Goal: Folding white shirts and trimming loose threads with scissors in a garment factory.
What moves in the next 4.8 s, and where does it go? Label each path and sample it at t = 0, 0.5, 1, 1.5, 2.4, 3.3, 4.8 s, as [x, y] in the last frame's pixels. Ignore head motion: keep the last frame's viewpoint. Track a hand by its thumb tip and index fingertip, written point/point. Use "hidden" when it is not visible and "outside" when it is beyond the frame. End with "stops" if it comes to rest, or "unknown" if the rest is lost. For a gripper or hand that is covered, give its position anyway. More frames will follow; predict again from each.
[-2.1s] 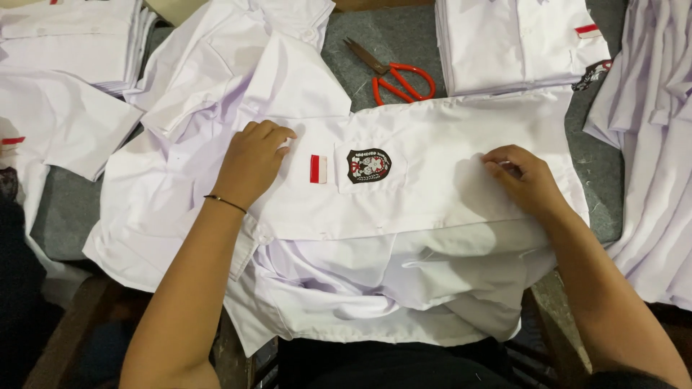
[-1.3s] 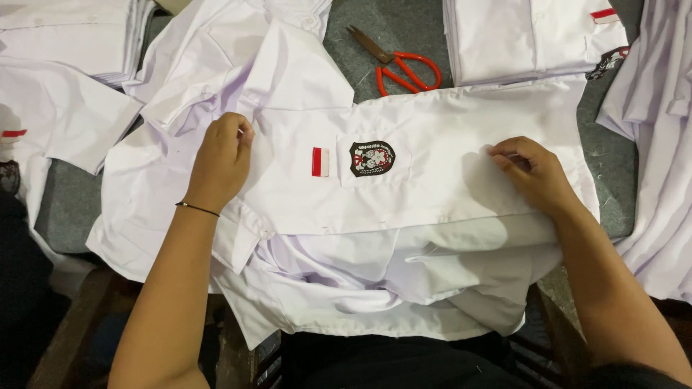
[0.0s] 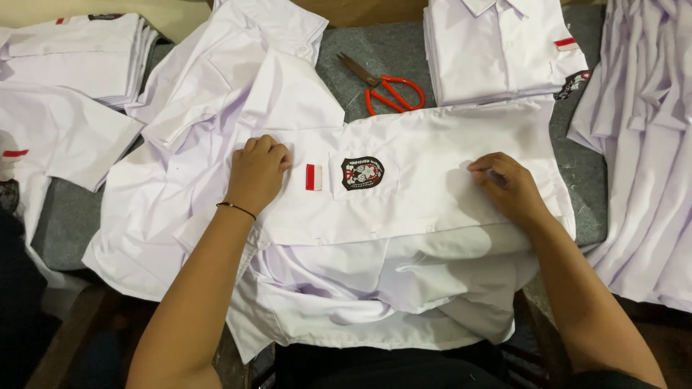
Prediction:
white short-sleeved shirt with crest and flag patch: [368, 230] [368, 230] [368, 230] [368, 230] [373, 218] [374, 164] [358, 188]
left hand: [286, 165]/[281, 166] [272, 150]/[274, 154] [294, 162]/[286, 165] [299, 156]/[293, 166] [225, 124]/[225, 133] [263, 124]/[253, 68] [153, 259]/[174, 251]
right hand: [475, 174]/[472, 172] [473, 174]/[470, 171] [475, 176]/[473, 172] [474, 176]/[470, 172] [574, 93]/[582, 109] [530, 41]/[551, 16] [557, 310]/[547, 303]

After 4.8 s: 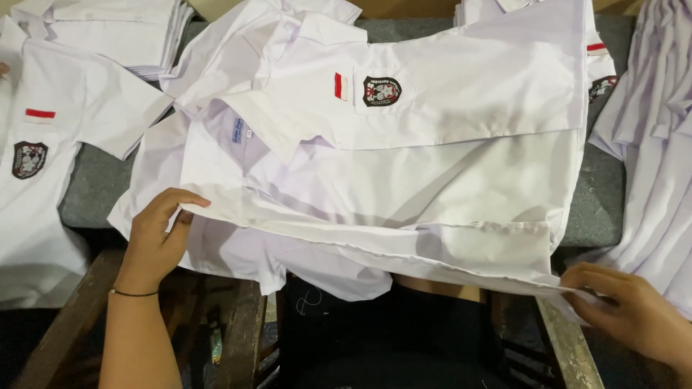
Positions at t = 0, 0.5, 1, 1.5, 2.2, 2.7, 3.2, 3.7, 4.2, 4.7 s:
left hand: [185, 211]/[206, 206] [185, 203]/[199, 207] [213, 163]/[206, 157] [284, 241]/[255, 224] [241, 245]/[250, 239] [259, 192]/[216, 153] [219, 155]/[206, 156] [287, 186]/[267, 166] [280, 247]/[272, 215] [268, 246]/[261, 219]
right hand: [571, 300]/[561, 293] [616, 215]/[618, 207] [570, 132]/[571, 126] [571, 199]/[560, 206] [605, 224]/[607, 243] [589, 177]/[599, 207] [589, 158]/[592, 169] [573, 160]/[584, 171] [586, 144]/[590, 152] [583, 147]/[606, 151]

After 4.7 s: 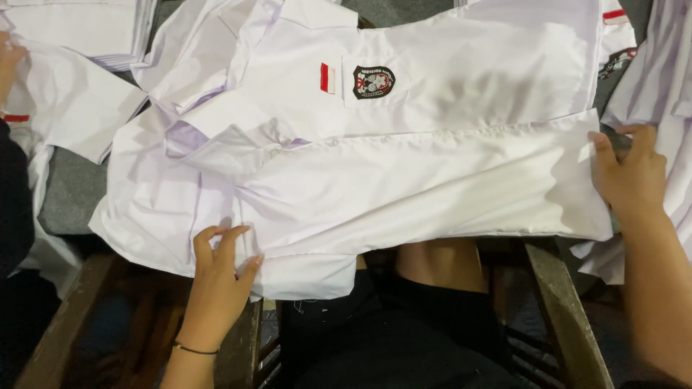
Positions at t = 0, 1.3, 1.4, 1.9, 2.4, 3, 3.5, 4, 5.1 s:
white short-sleeved shirt with crest and flag patch: [379, 151] [395, 150] [395, 152] [393, 150] [388, 147] [389, 146] [376, 146] [368, 142] [368, 141]
left hand: [257, 258]/[248, 228] [251, 269]/[263, 243] [252, 269]/[264, 244] [361, 212]/[358, 179] [313, 195]/[309, 161] [309, 195]/[309, 163] [277, 177]/[276, 155] [263, 210]/[271, 186] [267, 200]/[286, 186]
right hand: [598, 133]/[622, 135] [609, 235]/[630, 215] [605, 238]/[617, 215] [407, 232]/[408, 191] [585, 210]/[614, 175] [553, 245]/[588, 201] [444, 191]/[442, 176] [292, 150]/[267, 125] [304, 101]/[301, 100]

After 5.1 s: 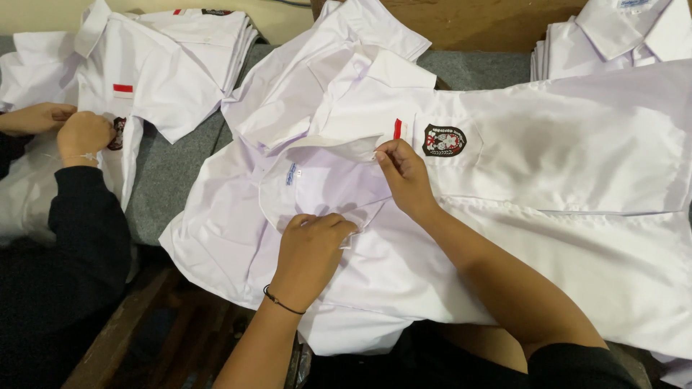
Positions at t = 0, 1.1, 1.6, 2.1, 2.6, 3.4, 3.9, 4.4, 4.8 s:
left hand: [333, 245]/[353, 235] [358, 237]/[359, 222] [317, 154]/[320, 155] [321, 160]/[322, 155] [380, 288]/[386, 299] [331, 188]/[335, 178] [349, 200]/[339, 186] [346, 188]/[345, 174] [345, 188]/[340, 171]
right hand: [381, 155]/[378, 154] [386, 153]/[381, 151] [382, 154]/[377, 154] [380, 156]/[375, 156] [380, 157]/[376, 160] [370, 168]/[363, 167] [357, 191]/[358, 188] [355, 181]/[359, 186] [357, 178]/[360, 180]

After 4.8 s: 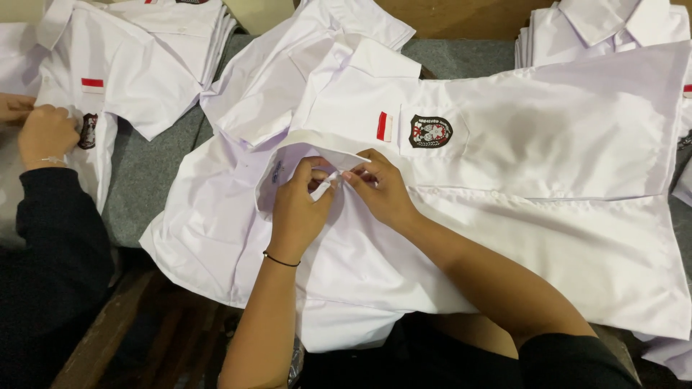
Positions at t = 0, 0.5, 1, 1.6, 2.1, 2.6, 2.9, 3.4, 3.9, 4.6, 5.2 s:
left hand: [332, 184]/[327, 166] [333, 185]/[323, 163] [332, 184]/[316, 172] [325, 195]/[337, 181] [327, 189]/[338, 185] [328, 189]/[337, 183] [328, 189]/[339, 183] [308, 184]/[325, 181] [298, 188]/[305, 191] [382, 210]/[393, 198] [372, 203]/[376, 203]
right hand: [344, 173]/[347, 175] [338, 183]/[348, 178] [343, 186]/[348, 177] [343, 188]/[344, 184] [351, 177]/[347, 176] [353, 173]/[347, 175] [354, 172]/[348, 174] [340, 185]/[340, 174] [346, 181]/[348, 186] [393, 192]/[393, 192] [391, 194]/[392, 189]

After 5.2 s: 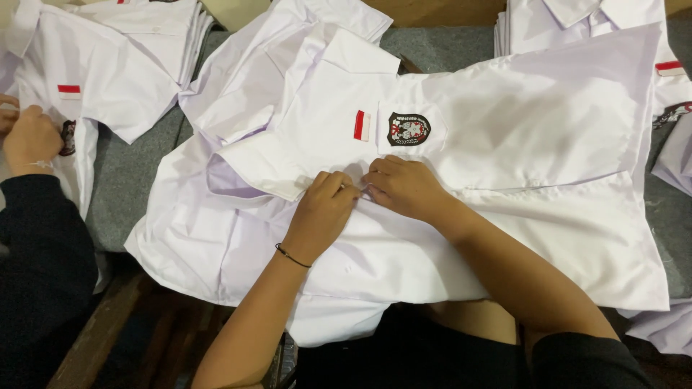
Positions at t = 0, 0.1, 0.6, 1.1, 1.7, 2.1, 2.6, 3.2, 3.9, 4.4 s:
right hand: [371, 187]/[372, 182] [372, 182]/[374, 181] [369, 172]/[369, 175] [368, 188]/[371, 186] [369, 187]/[367, 187] [369, 187]/[366, 187] [368, 197]/[367, 190] stops

